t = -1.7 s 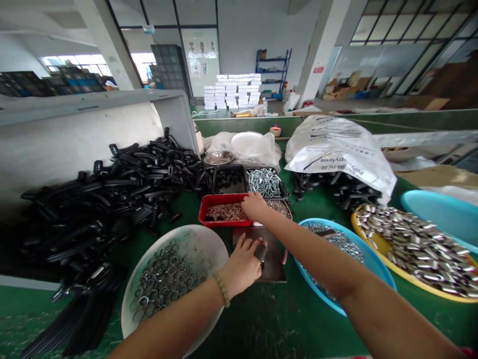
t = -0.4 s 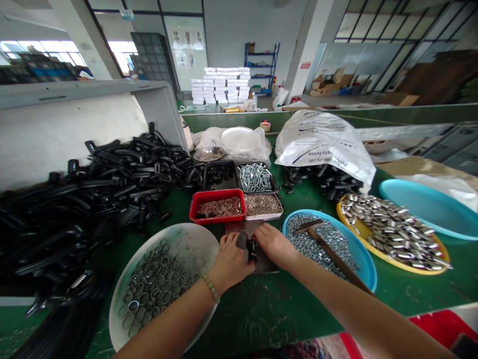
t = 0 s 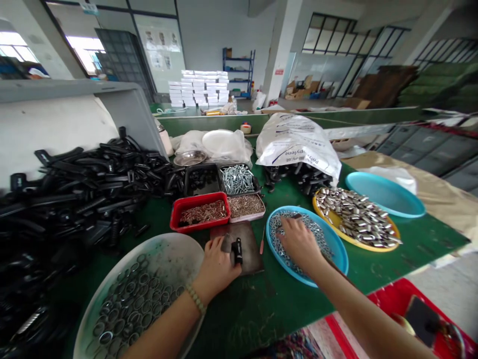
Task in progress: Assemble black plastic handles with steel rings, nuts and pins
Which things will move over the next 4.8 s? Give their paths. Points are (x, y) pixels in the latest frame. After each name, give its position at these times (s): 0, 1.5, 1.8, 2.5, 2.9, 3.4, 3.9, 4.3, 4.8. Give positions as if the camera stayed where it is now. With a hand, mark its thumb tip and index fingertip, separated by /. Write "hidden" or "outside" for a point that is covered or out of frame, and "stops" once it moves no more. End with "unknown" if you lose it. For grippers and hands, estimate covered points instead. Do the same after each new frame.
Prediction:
wooden-handled hammer: (310, 244) (332, 254) stops
black plastic handle with knob: (237, 251) (234, 246) (232, 250) (229, 246) (237, 247) (232, 243) (239, 286) (229, 293) (235, 289)
curved black plastic handle: hidden hidden hidden hidden hidden (283, 172) (284, 277) (289, 287) (258, 282)
shiny steel sleeve: hidden hidden (334, 203) (242, 239) (237, 231) (230, 222) (239, 245) (240, 255) (235, 246)
left hand: (234, 260)/(234, 244) (242, 234)/(230, 220) (241, 233)/(228, 225) (242, 246)/(230, 223) (250, 242)/(249, 238) (232, 226)/(231, 227) (241, 253)/(238, 258) (243, 264)/(236, 264) (237, 258)/(237, 249)

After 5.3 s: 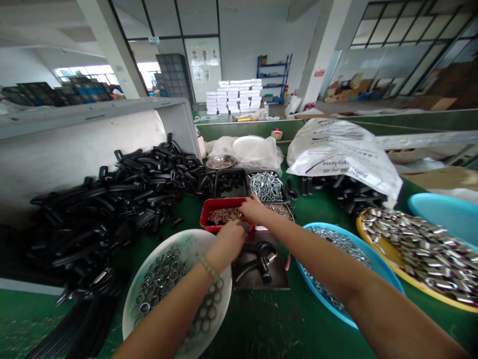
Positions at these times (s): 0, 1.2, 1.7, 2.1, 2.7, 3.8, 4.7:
wooden-handled hammer: (384, 292) (384, 292) (384, 292) (325, 261) (275, 250) (364, 276) (364, 276)
black plastic handle with knob: (252, 266) (259, 265) (263, 267) (263, 266) (261, 263) (249, 265) (249, 267)
curved black plastic handle: (250, 249) (261, 246) (261, 245) (260, 246) (255, 247) (268, 271) (268, 271)
shiny steel sleeve: (271, 257) (272, 254) (271, 254) (271, 253) (268, 253) hidden (258, 243)
left hand: (245, 235)/(247, 235) (257, 246)/(263, 237) (260, 249)/(268, 240) (256, 266)/(262, 253) (253, 264)/(255, 239) (268, 206)/(267, 212) (253, 249)/(254, 250)
right hand: (244, 214)/(244, 217) (277, 246)/(277, 250) (288, 251)/(282, 240) (315, 257)/(311, 254) (277, 256)/(274, 254) (275, 211)/(274, 210) (265, 237)/(263, 238)

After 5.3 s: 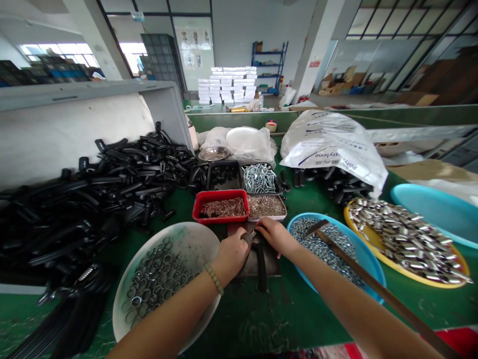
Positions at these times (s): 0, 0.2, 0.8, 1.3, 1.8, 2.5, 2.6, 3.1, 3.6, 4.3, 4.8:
wooden-handled hammer: (351, 262) (351, 262) (332, 243) (286, 242) (278, 238) (305, 238) (311, 239) (309, 252) (303, 254) (290, 257) (295, 256)
left hand: (252, 241)/(249, 242) (252, 242)/(249, 241) (249, 253)/(249, 256) (250, 259)/(254, 247) (249, 258)/(254, 249) (263, 202)/(261, 206) (264, 202)/(261, 205) (263, 215)/(261, 216) (257, 245)/(256, 246) (257, 243)/(255, 242) (253, 247)/(258, 244)
right hand: (258, 227)/(257, 229) (258, 229)/(257, 230) (321, 242)/(323, 236) (287, 249)/(278, 231) (280, 244)/(271, 230) (305, 246)/(298, 234) (310, 247)/(304, 236) (308, 257)/(300, 247) (301, 260)/(293, 249) (291, 266)/(282, 251) (295, 265)/(286, 252)

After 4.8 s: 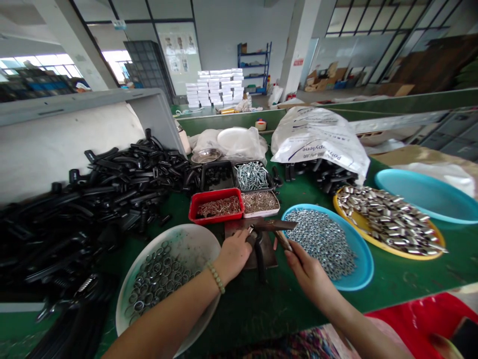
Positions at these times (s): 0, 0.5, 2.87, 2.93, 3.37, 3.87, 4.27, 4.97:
wooden-handled hammer: (285, 243) (276, 245) (352, 260) stops
black plastic handle with knob: (245, 249) (240, 249) (223, 256) (205, 248) (24, 340) (52, 331) hidden hidden
curved black plastic handle: (260, 256) (258, 256) (237, 247) (224, 244) (60, 327) (76, 323) hidden hidden
shiny steel sleeve: (250, 232) (248, 232) (218, 235) (207, 228) hidden hidden hidden hidden
steel bolt: hidden hidden hidden hidden hidden hidden (259, 172) (244, 232)
left hand: (249, 241)/(254, 238) (237, 268)/(244, 251) (234, 263)/(239, 256) (213, 256)/(217, 250) (15, 336)/(9, 353) (95, 260)/(90, 257) (220, 174)/(216, 171) (247, 239)/(245, 222)
right hand: (287, 252)/(279, 241) (280, 255)/(270, 236) (237, 250)/(230, 242) (234, 230)/(229, 226) unknown

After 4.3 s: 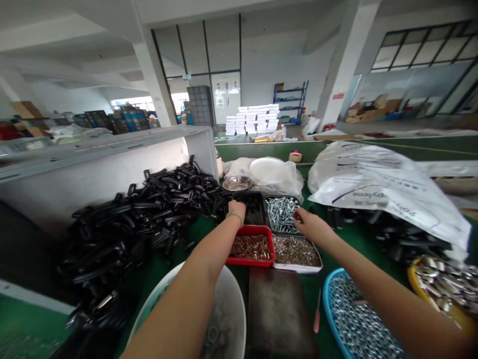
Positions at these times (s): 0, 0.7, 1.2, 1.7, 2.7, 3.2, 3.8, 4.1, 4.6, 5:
small black plastic knob: hidden (275, 299) outside outside outside outside outside outside outside outside
steel bolt: (296, 214) (280, 299) outside (278, 339) outside outside outside outside outside (321, 350)
steel nut: hidden hidden hidden hidden hidden (368, 328) (331, 334) (326, 347) (319, 353) (315, 342)
left hand: (251, 209)/(247, 204) (286, 317)/(282, 285) outside (210, 336)/(212, 337) (392, 352)/outside (387, 351)/(386, 345) (339, 336)/(325, 324) (328, 350)/(317, 332) (302, 340)/(323, 337) outside
right hand: (297, 221)/(295, 218) (283, 308)/(276, 296) outside/(283, 358) outside/(287, 355) outside outside outside outside outside outside

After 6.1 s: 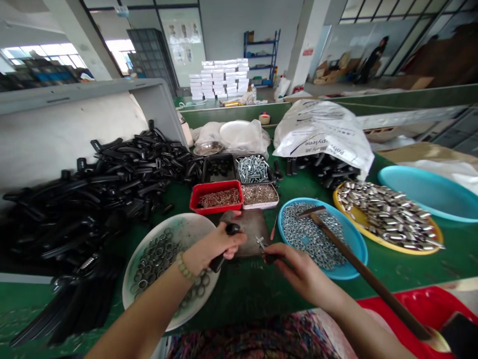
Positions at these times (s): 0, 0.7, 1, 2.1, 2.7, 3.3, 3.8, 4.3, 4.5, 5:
black plastic handle with socket: (224, 246) (246, 255) (247, 260) (242, 266) (249, 265) (244, 236) stops
small black plastic knob: (270, 257) (273, 256) (272, 260) (272, 279) (269, 270) hidden hidden hidden hidden hidden
steel bolt: (261, 245) (266, 245) (265, 250) (263, 269) hidden hidden hidden hidden hidden hidden
left hand: (247, 235)/(241, 216) (260, 238)/(250, 231) (261, 244)/(252, 238) (259, 269)/(255, 257) (266, 266)/(256, 246) (249, 245)/(250, 229) (245, 244)/(250, 226) (247, 244)/(247, 230) stops
right hand: (278, 263)/(265, 255) (276, 257)/(272, 251) (274, 261)/(270, 256) (276, 277)/(268, 275) (273, 272)/(268, 257) (234, 203)/(233, 202) (234, 198)/(232, 199) (251, 222)/(252, 224) (250, 224)/(253, 226) (252, 227)/(253, 226)

